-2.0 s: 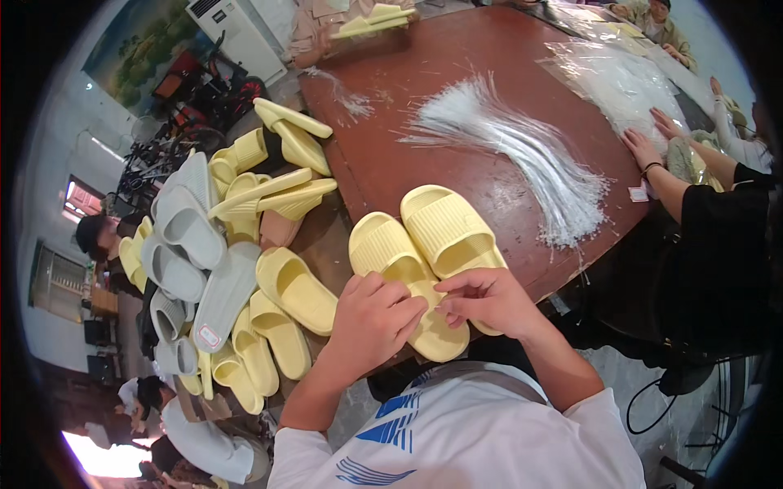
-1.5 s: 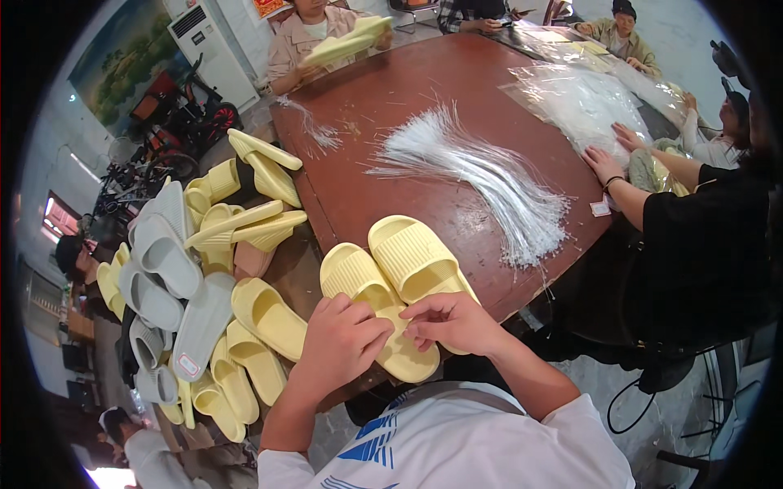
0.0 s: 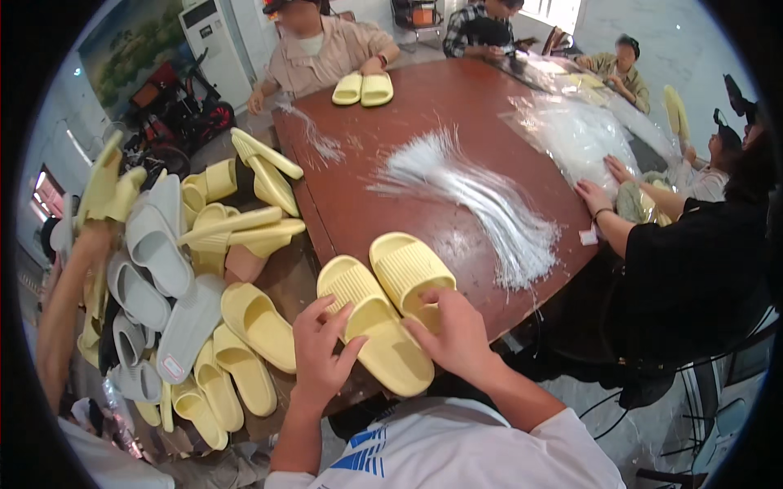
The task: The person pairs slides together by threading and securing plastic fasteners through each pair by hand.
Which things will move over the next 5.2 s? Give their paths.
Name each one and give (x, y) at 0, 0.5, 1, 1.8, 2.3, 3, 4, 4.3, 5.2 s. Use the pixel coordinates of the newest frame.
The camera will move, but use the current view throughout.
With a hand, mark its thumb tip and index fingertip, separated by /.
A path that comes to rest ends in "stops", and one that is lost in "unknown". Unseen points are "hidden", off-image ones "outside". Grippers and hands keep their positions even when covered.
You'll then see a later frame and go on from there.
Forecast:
yellow slide: (373, 325) (371, 309) (506, 148) (603, 150) (603, 150) (603, 150) (603, 150) (603, 150) hidden
yellow slide: (418, 289) (407, 244) (534, 131) (480, 142) (480, 142) (480, 142) hidden hidden hidden
yellow slide: (230, 225) (230, 225) (230, 225) (213, 293) (276, 327) (422, 349) (372, 327) stops
yellow slide: (261, 236) (261, 236) (261, 236) (285, 286) (369, 338) (412, 284) stops
thin white plastic fastener: hidden hidden hidden hidden hidden hidden hidden (502, 203) (523, 401)
left hand: (362, 337)/(359, 315) (344, 379)/(326, 351) (366, 351)/(348, 331) (302, 365)/(289, 343) (241, 331)/(266, 303) (430, 378)/(408, 319) (336, 359)/(301, 338) (335, 363)/(305, 343) (462, 391)/(455, 384)
right hand: (412, 314)/(419, 297) (415, 292)/(416, 284) (505, 107)/(505, 95) (310, 285)/(293, 245) (430, 333)/(414, 314) (457, 287)/(458, 261) (471, 192)/(480, 193) (510, 213)/(520, 215) (610, 427)/(611, 423)

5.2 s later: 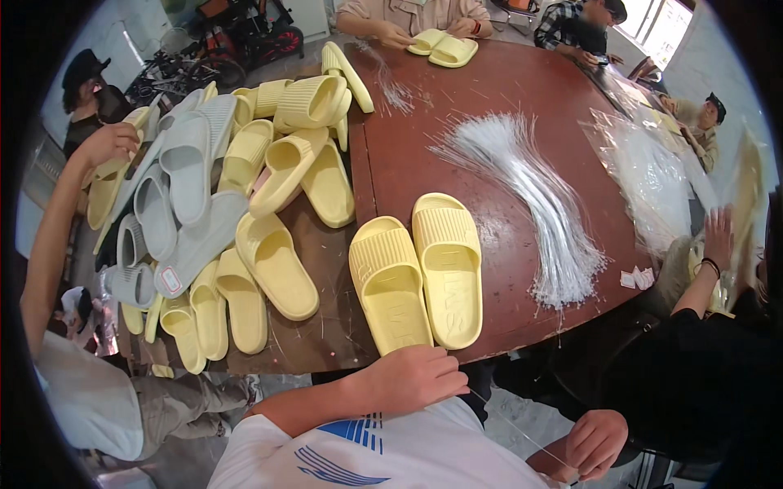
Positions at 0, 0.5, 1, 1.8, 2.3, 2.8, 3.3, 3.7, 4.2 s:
thin white plastic fastener: (514, 424) (516, 379) (472, 335) (394, 268) (403, 260) (461, 299) (434, 314) stops
left hand: (460, 394)/(456, 384) (443, 325)/(461, 303) (388, 188)/(401, 179) (380, 229)/(377, 227) (391, 222)/(387, 206) (430, 306)/(434, 297) (415, 317)/(420, 308) (418, 320)/(422, 316) (415, 321)/(419, 316)
right hand: (578, 478)/(580, 475) (528, 414)/(535, 409) (483, 344)/(489, 345) (408, 304)/(412, 301) (418, 298)/(426, 298) (477, 293)/(476, 300) (465, 309)/(458, 309) (464, 308)/(462, 306) (457, 313)/(459, 293)

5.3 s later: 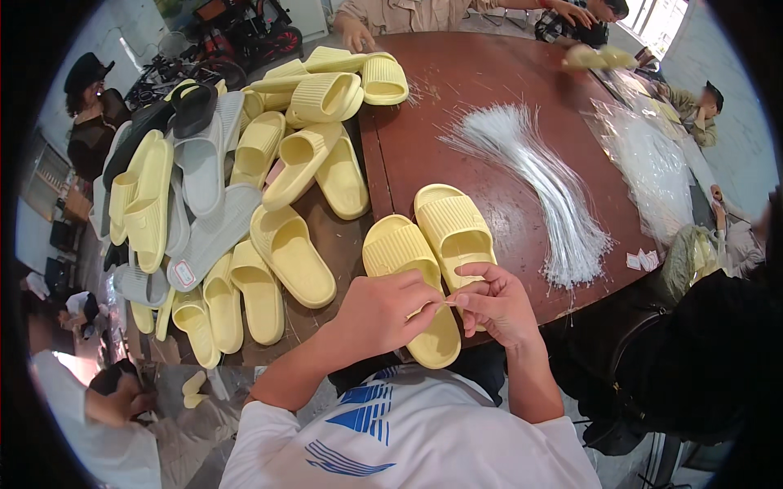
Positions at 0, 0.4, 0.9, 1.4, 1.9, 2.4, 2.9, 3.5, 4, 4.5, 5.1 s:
yellow slide: (409, 289) (409, 289) (406, 285) (609, 135) (603, 132) stops
yellow slide: (456, 247) (456, 247) (450, 240) (627, 121) (633, 141) (633, 141) hidden hidden hidden hidden hidden
yellow slide: (322, 97) (322, 97) (322, 97) (322, 97) (330, 94) (413, 207) (430, 271) (436, 298) (446, 247) (426, 271) (427, 265)
yellow slide: hidden hidden hidden hidden hidden (371, 155) (380, 188) (542, 231) (493, 244) (480, 254) (480, 254)
left hand: (433, 309)/(434, 304) (439, 301)/(436, 296) (365, 290)/(357, 265) (329, 319)/(317, 303) (321, 104)/(300, 97) (370, 213)/(363, 195) (410, 320)/(397, 280) (424, 337)/(417, 305) (405, 253)/(409, 246) (392, 278)/(396, 276) (558, 328)/(581, 325)
right hand: (463, 297)/(459, 270) (456, 291)/(462, 265) (427, 274)/(435, 263) (614, 113)/(618, 111) (402, 217)/(412, 192) (456, 161)/(419, 160) (458, 233)/(452, 205) (561, 275)/(573, 256) (512, 293)/(526, 272) (509, 313)/(522, 293) (585, 367)/(590, 369)

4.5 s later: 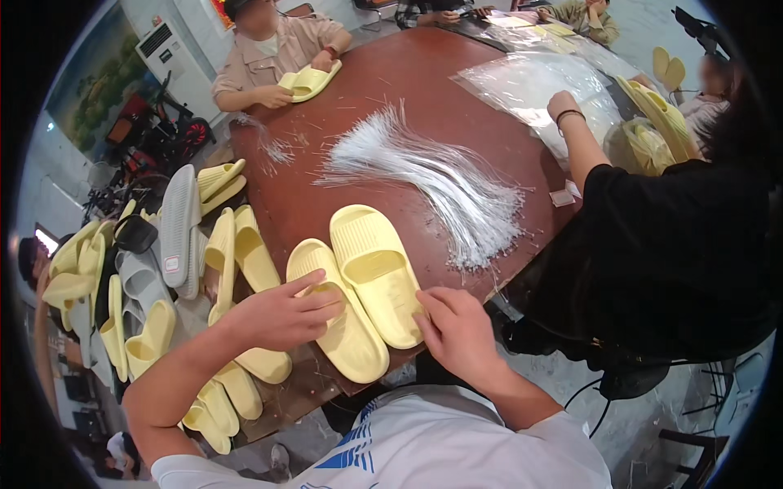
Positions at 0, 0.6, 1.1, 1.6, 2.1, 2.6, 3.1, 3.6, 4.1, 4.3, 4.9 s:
thin white plastic fastener: hidden (520, 331) (424, 348) (405, 363) (435, 342) (411, 333) (427, 341) (424, 332) (414, 327) (385, 313) (318, 289)
left hand: (307, 329)/(310, 325) (484, 311)/(510, 297) (434, 403)/(458, 387) (442, 429)/(469, 411) (445, 434)/(474, 421) (428, 397)/(445, 370) (404, 335)/(409, 305) (342, 251)/(369, 224) (302, 200)/(308, 191) (278, 204)/(279, 200) (301, 258)/(303, 258)
right hand: (428, 317)/(430, 293) (531, 339)/(538, 339) (542, 357)/(522, 352) (413, 368)/(417, 374) (448, 327)/(456, 345) (423, 327)/(427, 319) (436, 346)/(433, 341) (436, 334)/(437, 334) (422, 329)/(423, 328) (397, 319)/(395, 314) (342, 322)/(337, 307)

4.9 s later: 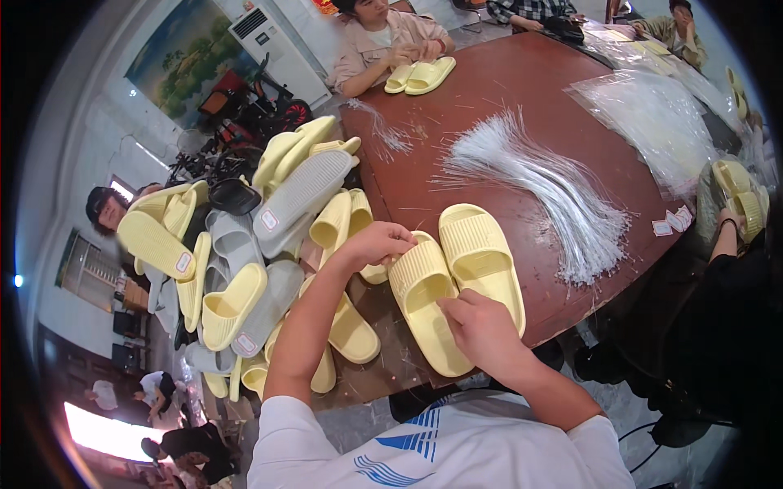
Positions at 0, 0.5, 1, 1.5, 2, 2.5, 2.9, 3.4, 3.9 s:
thin white plastic fastener: (427, 279) (432, 268) (472, 300) (488, 283) (516, 285) (500, 276) (491, 298) (487, 305) (486, 306)
left hand: (413, 247)/(414, 246) (420, 252)/(421, 252) (462, 310)/(464, 299) (476, 287)/(474, 279) (470, 292)/(468, 286) (473, 302)/(472, 297) (474, 307)/(473, 302) (471, 311)/(473, 305) (471, 313)/(474, 306)
right hand: (448, 314)/(446, 299) (437, 296)/(444, 296) (483, 305)/(483, 301) (497, 277)/(491, 264) (557, 288)/(556, 278) (521, 267)/(526, 256) (504, 299)/(507, 296) (496, 309)/(497, 304) (495, 311)/(494, 306)

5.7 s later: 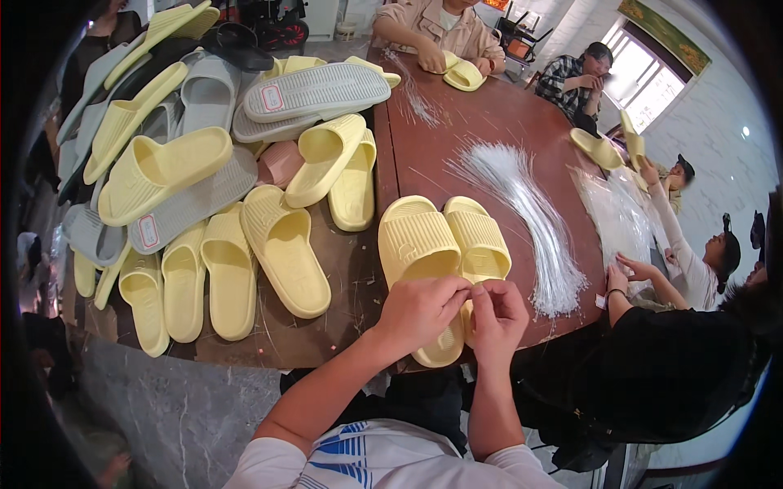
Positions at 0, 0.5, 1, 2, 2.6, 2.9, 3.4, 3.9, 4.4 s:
yellow slide: (421, 278) (421, 286) (560, 169) (604, 162) hidden hidden hidden hidden hidden
yellow slide: (478, 262) (469, 248) hidden hidden hidden hidden hidden hidden hidden
yellow slide: (324, 159) (324, 159) (324, 159) (366, 175) (410, 170) (462, 163) (456, 170) (563, 148) (543, 149)
yellow slide: (354, 183) (354, 183) (354, 183) hidden (440, 266) (438, 257) (534, 187) (592, 142) (580, 158)
left hand: (463, 296)/(464, 286) (396, 356)/(396, 344) (322, 308)/(314, 291) (262, 284)/(270, 236) (373, 244)/(368, 208) (408, 248)/(385, 211) (416, 266)/(419, 243) (386, 328)/(386, 300) (380, 329)/(376, 303)
right hand: (478, 288)/(480, 288) (451, 264)/(463, 255) (557, 156)/(563, 152) (381, 237)/(386, 184) (417, 222)/(386, 240) (444, 207)/(415, 199) (464, 219)/(445, 187) (566, 146)/(558, 144) (394, 103)/(428, 86)

